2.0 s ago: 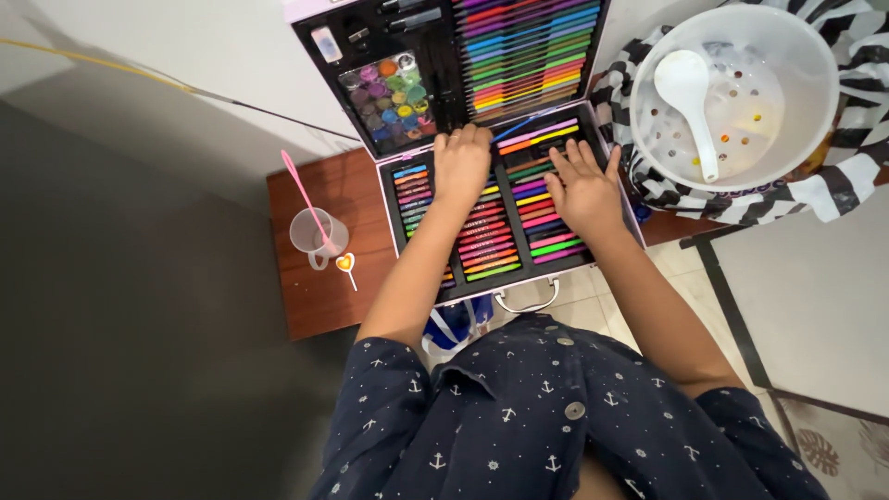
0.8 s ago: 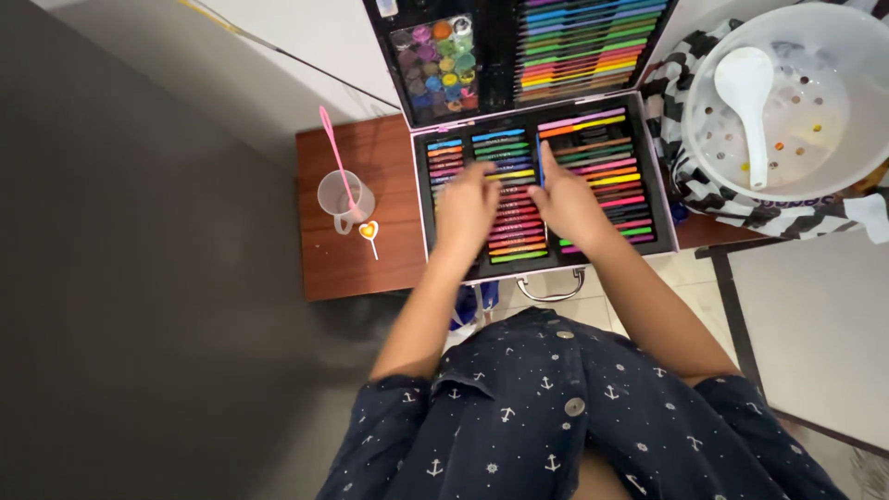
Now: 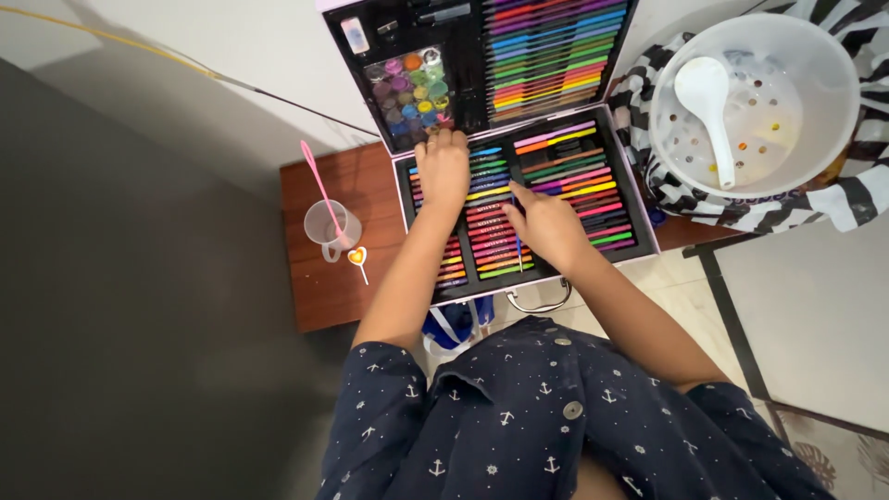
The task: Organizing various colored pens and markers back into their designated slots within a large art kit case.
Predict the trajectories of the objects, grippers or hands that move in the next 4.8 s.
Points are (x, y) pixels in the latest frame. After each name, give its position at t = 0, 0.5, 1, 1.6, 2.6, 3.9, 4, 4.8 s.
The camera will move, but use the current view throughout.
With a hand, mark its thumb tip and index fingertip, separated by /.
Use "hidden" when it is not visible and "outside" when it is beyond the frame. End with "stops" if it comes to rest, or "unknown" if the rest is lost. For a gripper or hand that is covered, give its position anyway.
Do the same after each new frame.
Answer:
black pencil: hidden (540, 151) (500, 208) (525, 231) stops
left hand: (459, 145)/(459, 145) (513, 209)/(508, 203) (481, 196)/(478, 191) (496, 128)/(497, 121) (560, 138)/(562, 131) (481, 219)/(464, 201) (482, 220)/(464, 202) (484, 195)/(461, 168)
right hand: (505, 209)/(513, 184) (517, 185)/(516, 178) (488, 218)/(513, 242) (519, 208)/(543, 224) (573, 193)/(587, 215) (480, 97)/(482, 97) (476, 100)/(478, 100) (480, 92)/(485, 82)

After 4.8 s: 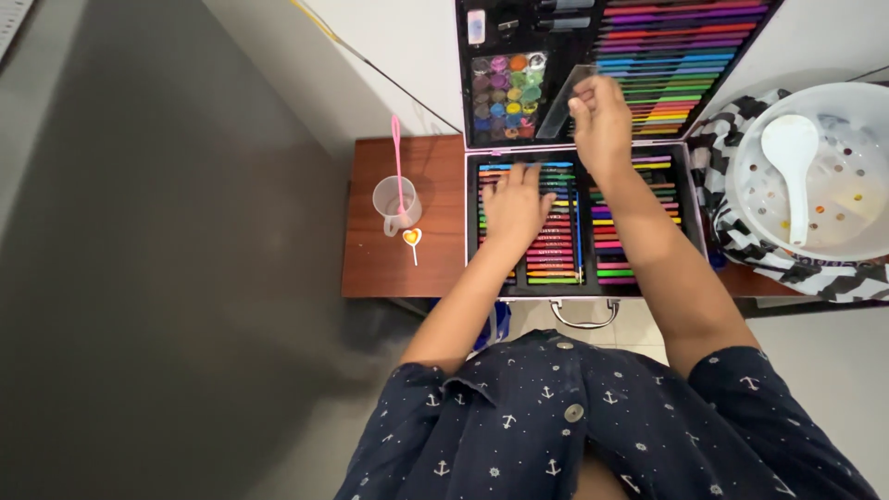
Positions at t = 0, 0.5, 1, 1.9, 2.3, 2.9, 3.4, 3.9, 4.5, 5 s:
left hand: (551, 199)/(534, 170) (574, 187)/(558, 130) (586, 207)/(559, 165) (579, 186)/(554, 130) (576, 183)/(554, 129) (576, 181)/(553, 133) stops
right hand: (574, 99)/(582, 90) (569, 96)/(578, 85) (569, 93)/(577, 84) (568, 94)/(581, 88) (568, 93)/(584, 88) (576, 84)/(575, 46) (570, 69)/(570, 52) (568, 64)/(567, 48) (568, 60)/(568, 53) (573, 59)/(569, 49)

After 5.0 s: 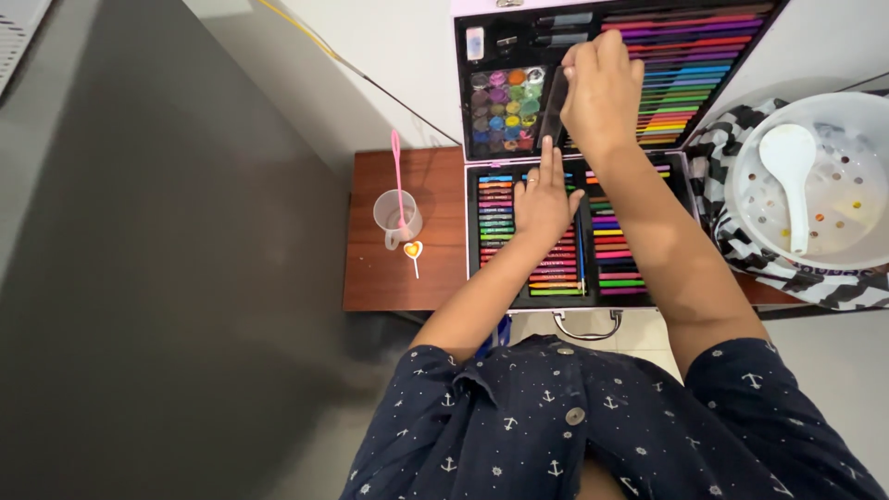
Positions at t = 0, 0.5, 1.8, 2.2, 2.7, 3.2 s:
pink art kit case: (581, 161) (581, 161) (581, 161) (597, 196) (583, 222) (580, 223)
clear plastic ruler: (553, 107) (554, 103) (575, 132) (575, 132) hidden hidden
left hand: (580, 195)/(552, 148) (583, 194)/(557, 143) (600, 225)/(567, 171) (575, 345)/(615, 284) (577, 318)/(572, 323) (580, 321)/(575, 319)
right hand: (573, 73)/(569, 63) (575, 73)/(570, 65) (610, 49)/(629, 8) (638, 124)/(636, 101) (616, 293)/(601, 262) (605, 305)/(591, 284)

